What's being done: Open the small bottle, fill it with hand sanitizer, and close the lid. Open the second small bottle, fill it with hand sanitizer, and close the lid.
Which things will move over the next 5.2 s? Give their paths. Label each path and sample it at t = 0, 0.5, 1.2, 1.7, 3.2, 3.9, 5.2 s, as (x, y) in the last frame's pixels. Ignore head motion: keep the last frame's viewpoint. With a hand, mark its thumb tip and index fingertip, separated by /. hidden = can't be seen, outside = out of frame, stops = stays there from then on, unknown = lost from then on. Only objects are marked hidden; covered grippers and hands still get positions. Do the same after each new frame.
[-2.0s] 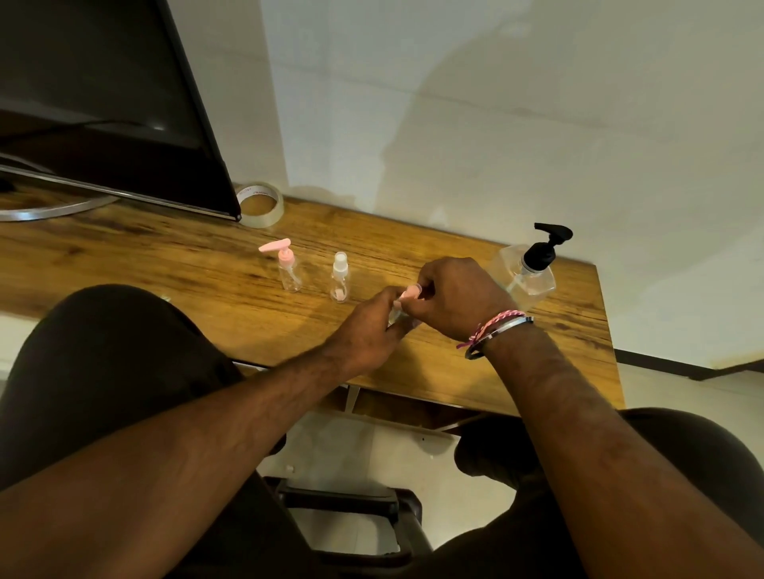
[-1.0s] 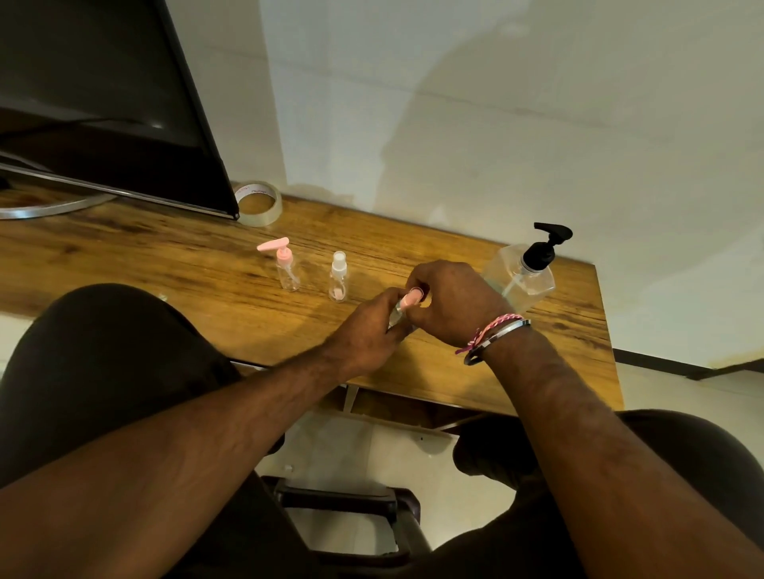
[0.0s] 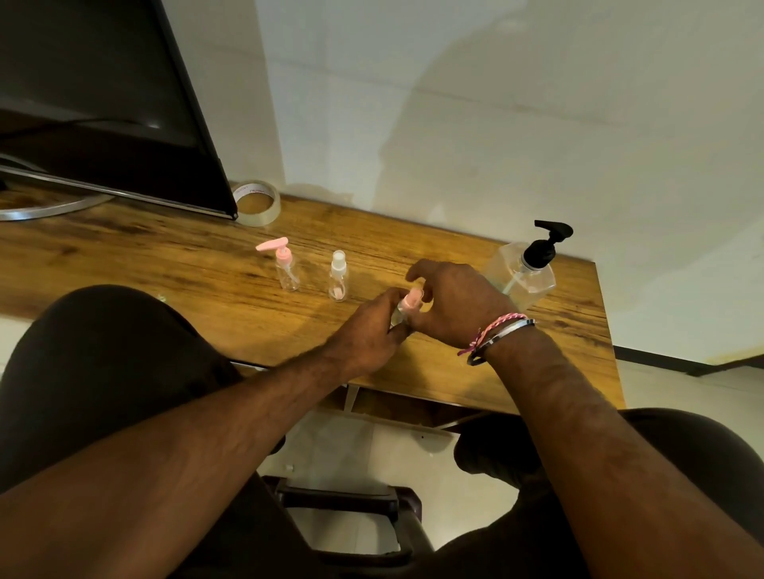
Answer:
small spray bottle with pink top: (402, 310) (406, 311) (404, 297) (413, 299) (392, 287) (381, 297) (404, 211)
small clear bottle: (338, 283) (338, 283) (338, 283) (338, 283) (338, 283) (339, 280) (378, 254)
white spray cap with tube: (339, 259) (339, 259) (339, 259) (339, 259) (339, 259) (339, 259) (382, 228)
left hand: (417, 319)/(415, 297) (422, 321)/(420, 299) (434, 330)/(430, 319) (426, 339)/(422, 334) (390, 320)/(387, 284) (351, 280)/(334, 262) (402, 263)/(387, 255)
right hand: (401, 306)/(410, 285) (406, 304)/(417, 302) (394, 282)/(409, 283) (404, 273)/(428, 299) (377, 298)/(383, 278) (372, 307)/(381, 291) (397, 231)/(392, 233)

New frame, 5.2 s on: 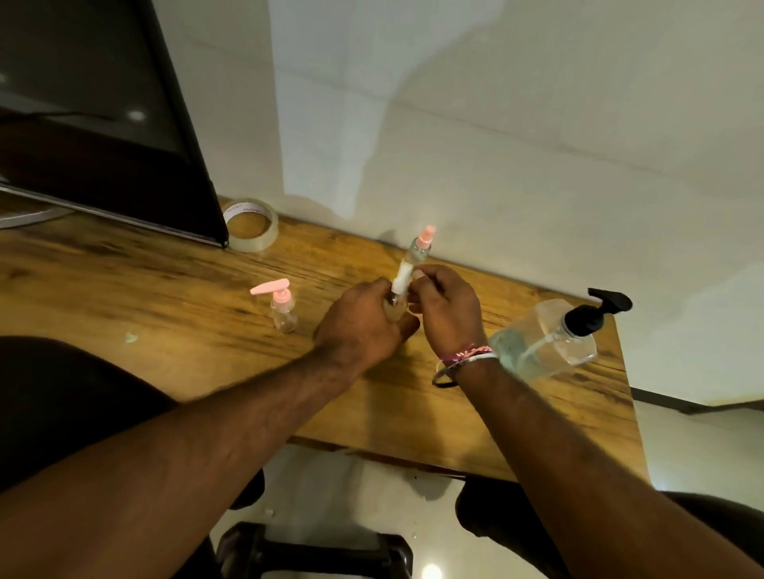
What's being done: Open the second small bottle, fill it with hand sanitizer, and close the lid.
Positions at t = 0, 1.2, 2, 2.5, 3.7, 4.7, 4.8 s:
small clear bottle: (395, 307) (400, 328) (404, 328) (405, 338) (397, 303) (403, 313) (402, 309)
white spray cap with tube: (402, 278) (427, 307) (430, 310) (424, 327) (494, 245) (413, 372) (414, 372)
left hand: (418, 313)/(400, 301) (408, 347)/(407, 336) (413, 344)/(415, 335) (420, 350)/(414, 340) (412, 311)/(396, 286) (412, 320)/(403, 291) (413, 317)/(403, 288)
right hand: (415, 277)/(408, 277) (399, 291)/(409, 317) (408, 309)/(411, 309) (408, 307)/(418, 322) (478, 252)/(500, 226) (401, 383)/(408, 363) (402, 384)/(409, 362)

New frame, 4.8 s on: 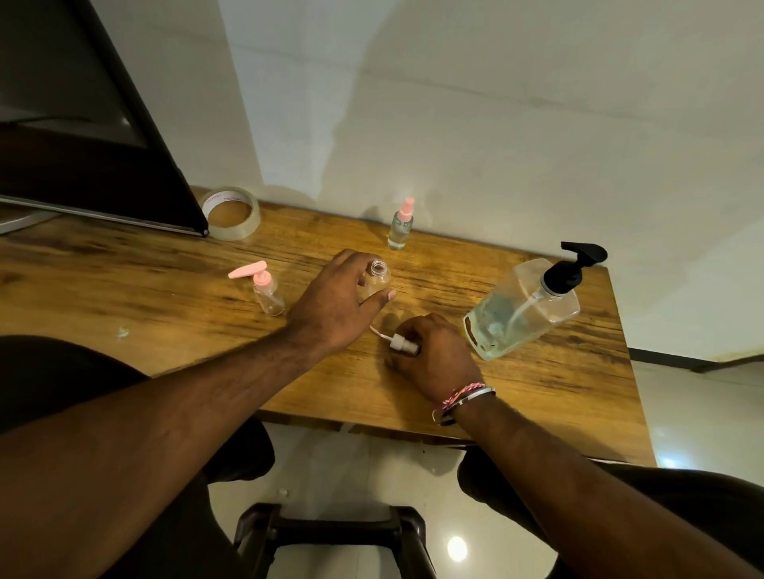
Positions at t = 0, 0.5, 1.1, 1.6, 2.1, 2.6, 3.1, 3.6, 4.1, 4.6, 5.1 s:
small clear bottle: (374, 279) (384, 266) (497, 257) (519, 264) (534, 259) (529, 262) (536, 259) (539, 263) (530, 269) (536, 260) (541, 262)
large sanitizer bottle with black pump: (524, 307) (524, 307) (524, 307) (549, 315) (548, 315) (521, 318) (537, 319) (544, 321) (522, 323) (541, 321) (537, 321)
left hand: (393, 290)/(383, 262) (403, 275)/(397, 246) (518, 271)/(519, 240) (530, 283)/(538, 260) (549, 275)/(551, 253) (545, 282)/(540, 267) (546, 277)/(545, 263) (560, 280)/(553, 265) (538, 286)/(539, 272) (549, 277)/(548, 265) (554, 282)/(552, 269)
right hand: (389, 356)/(396, 334) (405, 317)/(404, 292) (574, 191)/(552, 179) (573, 194)/(544, 234) (551, 212)/(547, 233) (540, 262)/(529, 256) (554, 218)/(533, 243) (558, 204)/(539, 232) (546, 260)/(543, 253) (565, 197)/(544, 240) (559, 196)/(536, 231)

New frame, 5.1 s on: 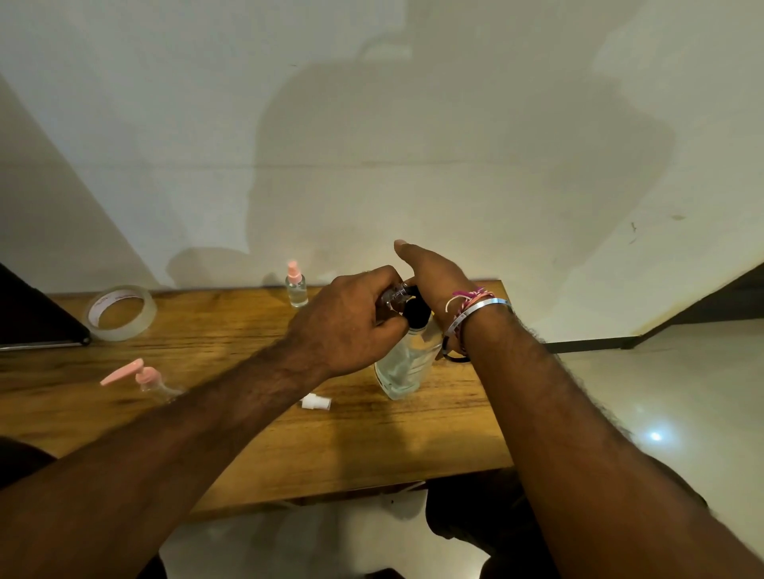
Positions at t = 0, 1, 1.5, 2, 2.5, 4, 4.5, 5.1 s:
left hand: (407, 316)/(400, 305) (404, 311)/(392, 292) (406, 306)/(403, 274) (396, 324)/(381, 319) (402, 320)/(391, 299) (400, 323)/(389, 294) (403, 315)/(392, 283) (400, 320)/(391, 290)
right hand: (395, 240)/(391, 271) (394, 248)/(391, 281) (389, 246)/(387, 276) (411, 269)/(401, 258) (394, 246)/(387, 273) (410, 279)/(406, 259) (389, 235)/(387, 268) (413, 294)/(404, 265)

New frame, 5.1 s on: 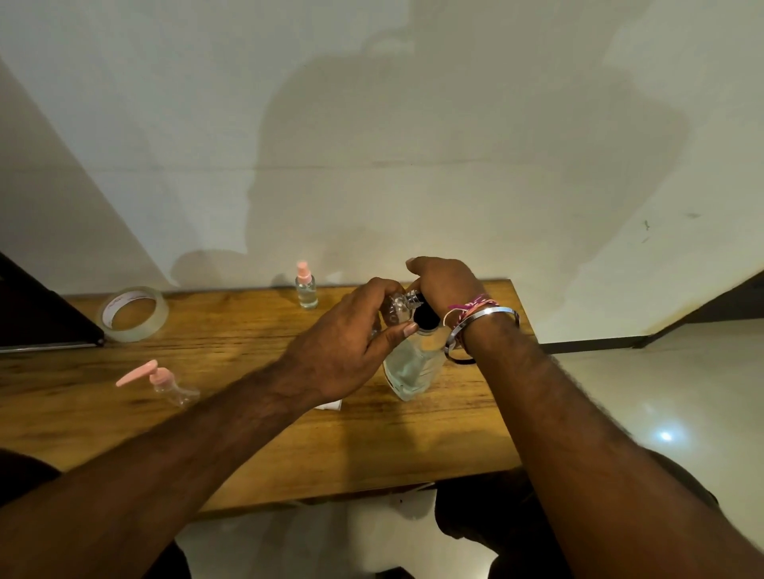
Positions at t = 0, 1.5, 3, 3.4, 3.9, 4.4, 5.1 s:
right hand: (424, 294)/(415, 266) (422, 296)/(409, 265) (416, 267)/(408, 259) (421, 279)/(418, 267) (398, 229)/(399, 270) (407, 253)/(402, 261) (397, 243)/(398, 268)

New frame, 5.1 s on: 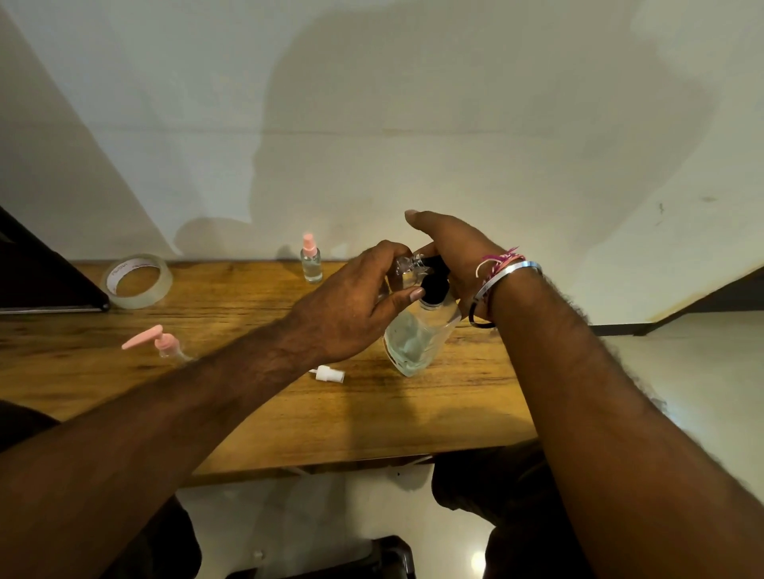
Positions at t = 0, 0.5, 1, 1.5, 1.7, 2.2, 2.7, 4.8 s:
left hand: (419, 287)/(410, 259) (419, 288)/(410, 261) (418, 294)/(408, 266) (421, 288)/(412, 257) (421, 289)/(412, 259) (419, 296)/(411, 267) (419, 283)/(411, 254) (403, 294)/(412, 270)
right hand: (407, 214)/(407, 240) (410, 222)/(404, 232) (428, 269)/(418, 229) (409, 198)/(407, 239) (407, 207)/(407, 238) (442, 235)/(436, 225) (428, 206)/(423, 239) (433, 239)/(420, 238)

